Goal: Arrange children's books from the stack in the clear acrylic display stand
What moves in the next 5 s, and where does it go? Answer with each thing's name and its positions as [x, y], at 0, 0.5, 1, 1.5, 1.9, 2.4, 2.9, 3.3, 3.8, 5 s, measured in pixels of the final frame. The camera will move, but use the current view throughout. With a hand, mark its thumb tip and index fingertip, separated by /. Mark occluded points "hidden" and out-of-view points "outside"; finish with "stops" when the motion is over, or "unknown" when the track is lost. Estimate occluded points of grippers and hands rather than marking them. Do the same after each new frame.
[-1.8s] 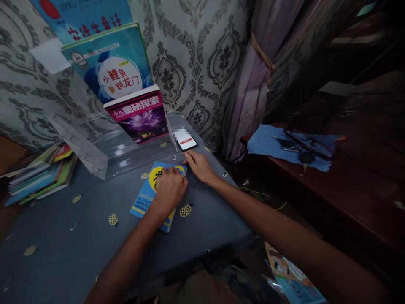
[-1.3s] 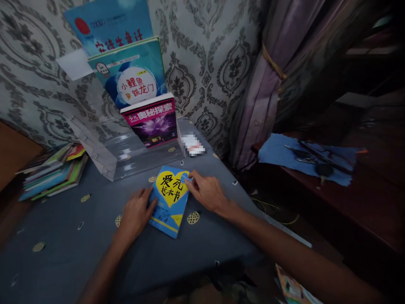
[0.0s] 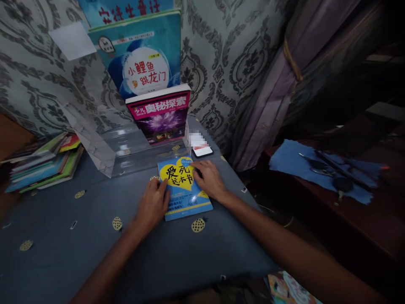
blue book with yellow heart: [184, 187] [182, 187] [182, 184] [184, 184] [181, 185] [184, 188] [183, 185] [186, 188] [177, 183] [168, 152]
left hand: [168, 189]/[168, 181] [178, 178]/[184, 170] [202, 212]/[201, 196] [201, 212]/[202, 195] [195, 206]/[201, 198] [174, 188]/[177, 177] [166, 172]/[158, 161] [176, 179]/[165, 166] [163, 176]/[152, 157] [158, 151]/[149, 134]
right hand: [194, 170]/[188, 165] [195, 169]/[187, 164] [195, 169]/[187, 164] [197, 176]/[191, 170] [193, 186]/[183, 179] [187, 170]/[182, 162] [185, 171]/[182, 161] [187, 174]/[184, 163] [181, 175]/[180, 164] [177, 154]/[176, 143]

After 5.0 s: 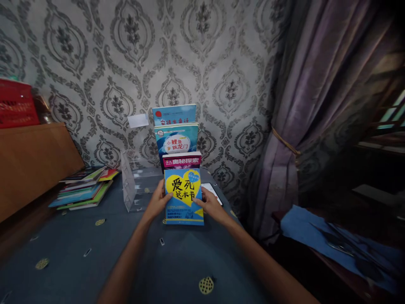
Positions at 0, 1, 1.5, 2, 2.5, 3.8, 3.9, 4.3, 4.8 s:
blue book with yellow heart: [184, 196] [182, 202] [180, 167] [180, 162] [182, 169] stops
left hand: [176, 194]/[170, 179] [170, 191]/[167, 191] [169, 172]/[168, 167] [167, 166]/[166, 162] [169, 172]/[166, 168] [167, 172]/[166, 172] stops
right hand: [190, 199]/[190, 190] [190, 203]/[189, 195] [190, 173]/[189, 167] unknown

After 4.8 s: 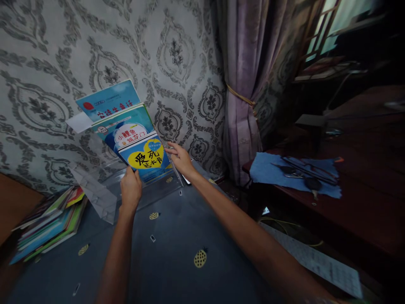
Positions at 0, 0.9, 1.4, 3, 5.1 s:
blue book with yellow heart: [146, 159] [150, 159] [153, 158] [155, 158] [148, 161]
left hand: [136, 171]/[137, 170] [136, 175]/[137, 165] [135, 178]/[135, 166] [132, 179]/[134, 167] unknown
right hand: [171, 156]/[164, 142] [171, 156]/[165, 146] [169, 157]/[166, 152] [165, 160]/[167, 150] [156, 154]/[161, 136]

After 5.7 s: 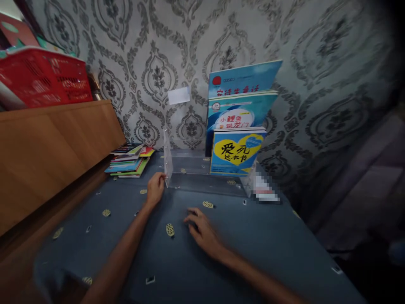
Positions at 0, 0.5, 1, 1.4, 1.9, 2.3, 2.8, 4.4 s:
black book with colorful pictures: [127, 149] [127, 149] [130, 147] [130, 148] [126, 149] [124, 149] [114, 146] [132, 193]
left hand: [160, 178]/[166, 178] [130, 151]/[127, 148] [130, 155]/[128, 152] [125, 158]/[127, 155] [125, 157]/[124, 158] [121, 154]/[120, 155] [109, 148]/[109, 153] [107, 164]/[105, 161]
right hand: [191, 226]/[182, 223] [182, 236]/[172, 230] [181, 239]/[171, 232] [182, 237]/[172, 231] [182, 234]/[172, 231] stops

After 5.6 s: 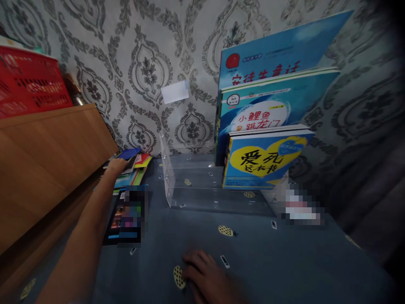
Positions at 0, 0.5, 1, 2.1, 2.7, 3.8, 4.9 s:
black book with colorful pictures: [127, 217] [127, 217] [127, 217] [128, 215] [156, 242] [223, 258] [223, 261]
thin dark blue book: [127, 155] [126, 155] [119, 155] [126, 163] stops
left hand: [124, 165]/[124, 168] [125, 165]/[123, 165] [124, 165]/[124, 166] [126, 201]/[122, 195] [140, 226]/[134, 224] [191, 254]/[192, 244] [195, 252]/[202, 235]
right hand: [192, 285]/[179, 278] [193, 283]/[180, 278] [192, 283]/[180, 277] [191, 280]/[180, 284] [197, 273]/[184, 270] [207, 286]/[199, 267] [243, 253]/[233, 235]

